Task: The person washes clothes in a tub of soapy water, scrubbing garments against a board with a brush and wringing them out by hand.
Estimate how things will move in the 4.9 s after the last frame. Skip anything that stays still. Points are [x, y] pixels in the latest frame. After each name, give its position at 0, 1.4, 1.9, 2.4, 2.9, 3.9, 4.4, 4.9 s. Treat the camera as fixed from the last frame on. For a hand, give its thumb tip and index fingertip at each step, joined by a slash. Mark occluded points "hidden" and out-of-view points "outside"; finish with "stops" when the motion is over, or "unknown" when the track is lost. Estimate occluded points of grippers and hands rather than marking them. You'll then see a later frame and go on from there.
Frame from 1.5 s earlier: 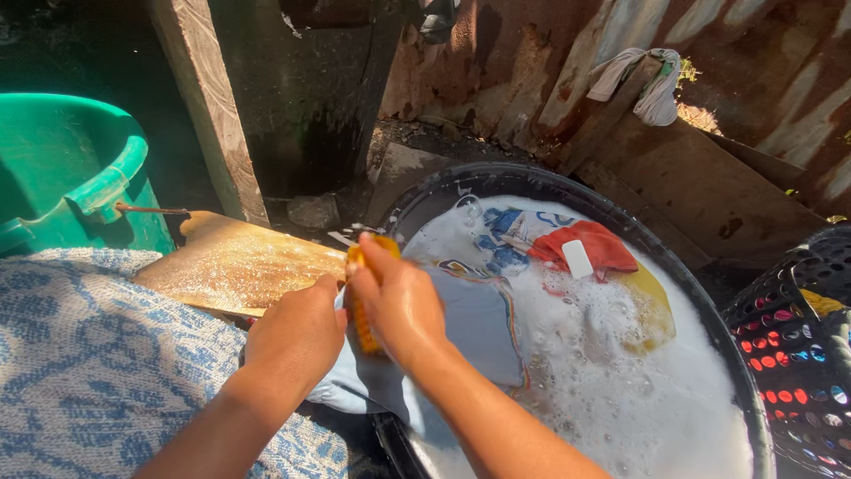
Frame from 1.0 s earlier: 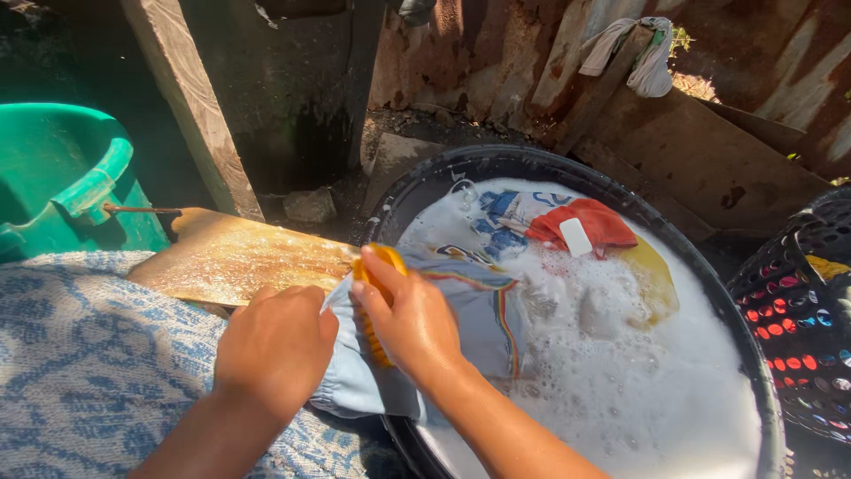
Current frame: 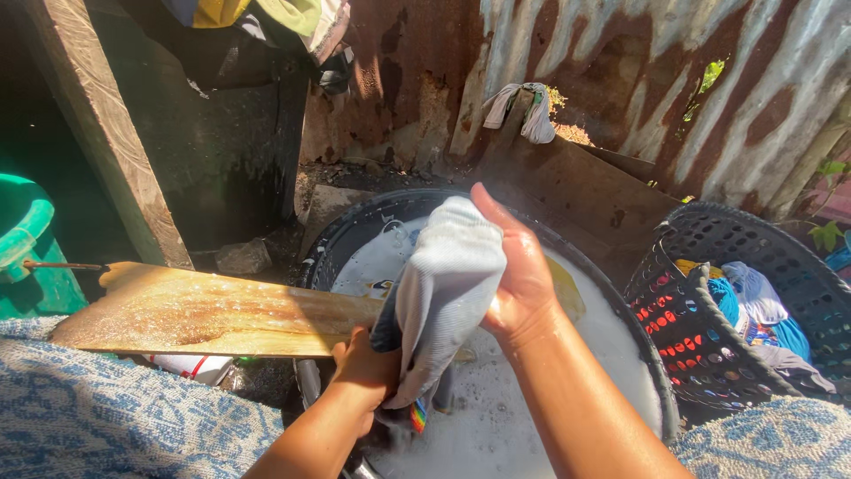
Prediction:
light blue shorts: [439, 299] [435, 408] [416, 315] [395, 318] [401, 324] [368, 329] [351, 331] [373, 353]
yellow scrub brush: [530, 344] [530, 344] [530, 344] hidden hidden [402, 303] [377, 294] [449, 302]
left hand: [415, 341]/[395, 339] [402, 477]/[378, 462] [376, 313]/[353, 314] [334, 277]/[333, 292] [337, 297]/[329, 295] [305, 304]/[304, 306] [289, 314]/[286, 325] [318, 358]/[290, 347]
right hand: [475, 187]/[459, 215] [498, 398]/[492, 376] [508, 255]/[497, 238] [539, 364]/[552, 368] [568, 362]/[585, 369] [411, 304]/[416, 296] [401, 289]/[407, 272] [432, 328]/[451, 333]

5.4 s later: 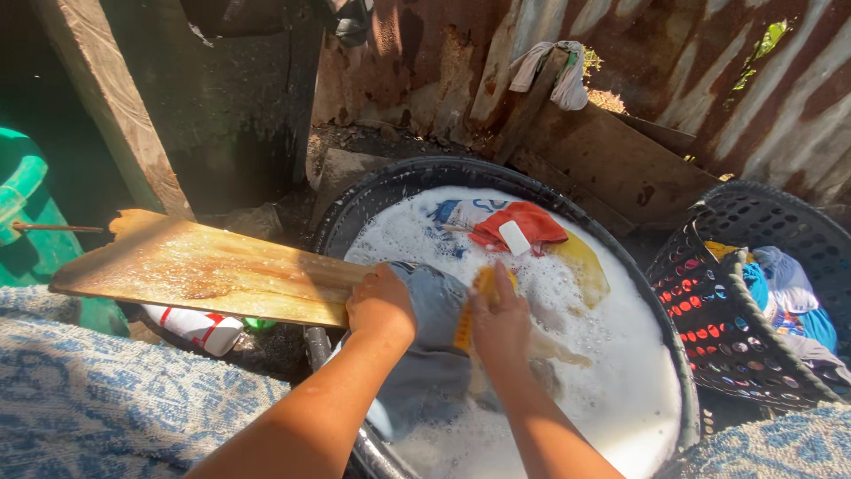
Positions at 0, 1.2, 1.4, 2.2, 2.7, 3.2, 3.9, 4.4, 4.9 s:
light blue shorts: [428, 339] [466, 284] [506, 171] [398, 301] [432, 195] [396, 285] [404, 271] [401, 284] [408, 270]
yellow scrub brush: [479, 306] [508, 333] [581, 249] [525, 301] [587, 172] [424, 310] [362, 331] [457, 318] [387, 309]
left hand: [393, 296]/[380, 280] [453, 175]/[517, 215] outside/[602, 36] [342, 289]/[329, 285] [371, 140]/[371, 158] [362, 297]/[371, 309] [348, 293]/[356, 308] [354, 298]/[353, 319] [356, 299]/[357, 316]
right hand: [472, 292]/[499, 263] [453, 313]/[460, 281] [573, 208]/[561, 207] [465, 295]/[475, 304] [545, 163]/[545, 179] [434, 293]/[453, 272] [400, 313]/[413, 291] [448, 291]/[463, 280] [448, 286]/[457, 270]

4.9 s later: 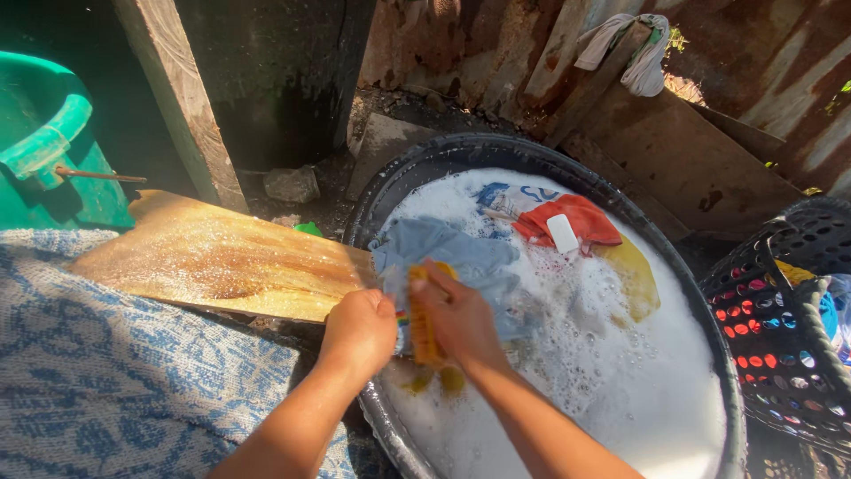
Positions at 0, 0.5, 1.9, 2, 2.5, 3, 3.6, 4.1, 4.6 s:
light blue shorts: [452, 273] [432, 284] [426, 346] [398, 343] [426, 335] [414, 343] [393, 338] [402, 345] [426, 357]
yellow scrub brush: [427, 315] [488, 333] [514, 342] [432, 310] [515, 312] [453, 318] [513, 345] [511, 325] [584, 352]
left hand: [394, 300]/[392, 316] [385, 299]/[383, 318] [360, 315]/[369, 343] [364, 319]/[344, 342] [390, 314]/[362, 290] [399, 288]/[382, 295] [316, 286]/[311, 292] [333, 315]/[311, 314] [359, 298]/[356, 306]
right hand: [489, 291]/[499, 274] [479, 297]/[496, 281] [487, 294]/[494, 275] [433, 288]/[445, 268] [494, 336]/[513, 334] [450, 299]/[472, 265] [492, 318]/[499, 296] [499, 279]/[512, 264] [547, 332]/[554, 330]

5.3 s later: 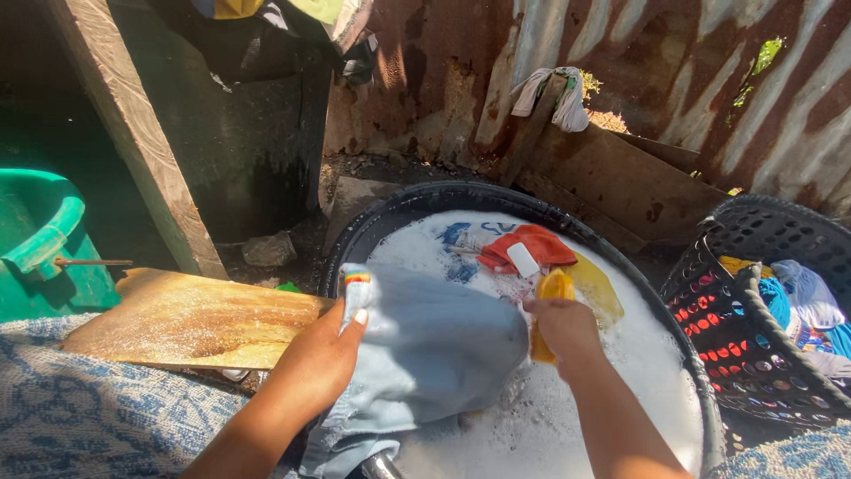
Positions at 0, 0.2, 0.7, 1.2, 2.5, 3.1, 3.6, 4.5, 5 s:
light blue shorts: [419, 353] [403, 366] [365, 358] [345, 374] [343, 337] [351, 351] [386, 334] [366, 344] [487, 228]
yellow scrub brush: [549, 309] [564, 372] [414, 347] [331, 317] [372, 332] [486, 356] [556, 253] [492, 359] [624, 293]
left hand: [365, 314]/[365, 294] [354, 332]/[361, 333] [294, 313]/[295, 325] [294, 313]/[309, 325] [279, 263]/[280, 264] [282, 269]/[275, 278] [308, 267]/[322, 273] [310, 309]/[292, 331] [492, 128]/[459, 149]
right hand: [527, 305]/[535, 308] [527, 363]/[550, 340] [420, 326]/[432, 302] [358, 304]/[369, 282] [374, 329]/[380, 297] [471, 334]/[480, 322] [508, 260]/[523, 258] [460, 326]/[467, 305] [570, 249]/[559, 256]

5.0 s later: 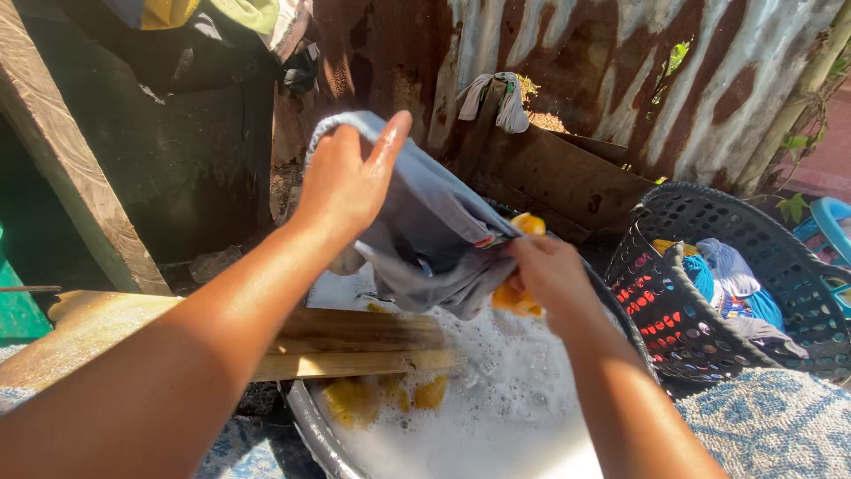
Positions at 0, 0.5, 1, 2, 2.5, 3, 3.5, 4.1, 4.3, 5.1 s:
light blue shorts: [425, 226] [442, 272] [364, 332] [375, 298] [455, 401] [465, 247] [484, 221] [467, 295] [462, 312] [688, 192]
yellow scrub brush: [521, 266] [493, 160] [409, 337] [458, 342] [459, 307] stops
left hand: [413, 131]/[391, 154] [373, 263]/[366, 283] [321, 304]/[308, 318] [365, 234]/[386, 252] [490, 374]/[467, 354] [427, 183]/[440, 208] [437, 198]/[445, 209] [471, 275]/[469, 257] [485, 287]/[463, 266] [394, 362]/[396, 376]
right hand: [506, 241]/[498, 249] [481, 163]/[477, 159] [414, 327]/[426, 303] [429, 347]/[423, 312] [471, 459]/[476, 430] [496, 307]/[503, 283] [482, 222]/[488, 188] [469, 276]/[452, 286] [446, 290]/[424, 311] [727, 211]/[698, 215]

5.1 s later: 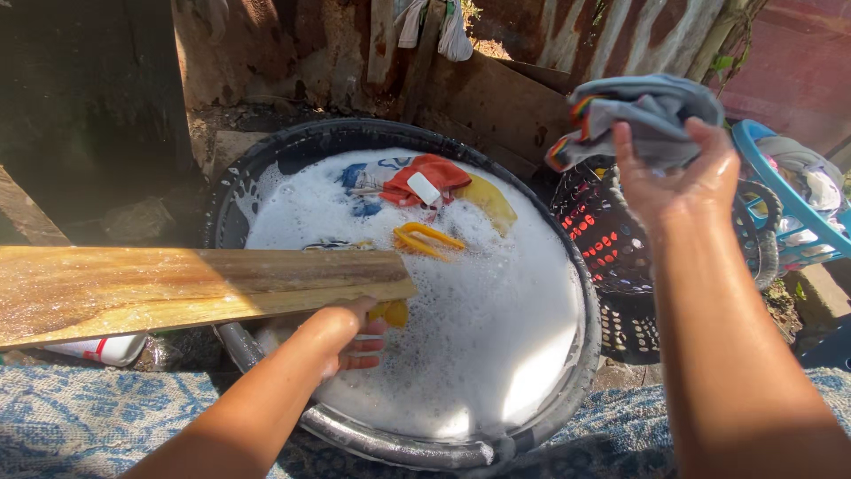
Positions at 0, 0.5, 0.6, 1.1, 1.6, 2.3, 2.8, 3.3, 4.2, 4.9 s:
light blue shorts: [642, 117] [648, 213] [648, 213] [648, 213] [648, 213] [648, 213] [648, 213] hidden hidden hidden
white soap bar: [423, 188] [423, 188] [421, 184] hidden hidden hidden [321, 264] [354, 273] hidden hidden
red, white and blue garment: [402, 180] [402, 180] [402, 180] [402, 186] [391, 80] [350, 236] [333, 245] [322, 247] [312, 259] [307, 279]
left hand: [374, 295]/[375, 310] [369, 329]/[362, 331] [362, 325]/[355, 325] [361, 332]/[354, 323] [348, 143]/[311, 158] [283, 227]/[264, 218] [261, 258]/[230, 254] [223, 280]/[229, 297] [239, 282]/[232, 287] [231, 304]/[221, 315]
right hand: [676, 131]/[651, 138] [463, 220]/[464, 216] [423, 218]/[437, 200] [413, 181]/[412, 182] outside [471, 181]/[471, 182] [335, 255]/[329, 254] [263, 268]/[263, 240] [405, 284]/[404, 278] [329, 274]/[337, 251]

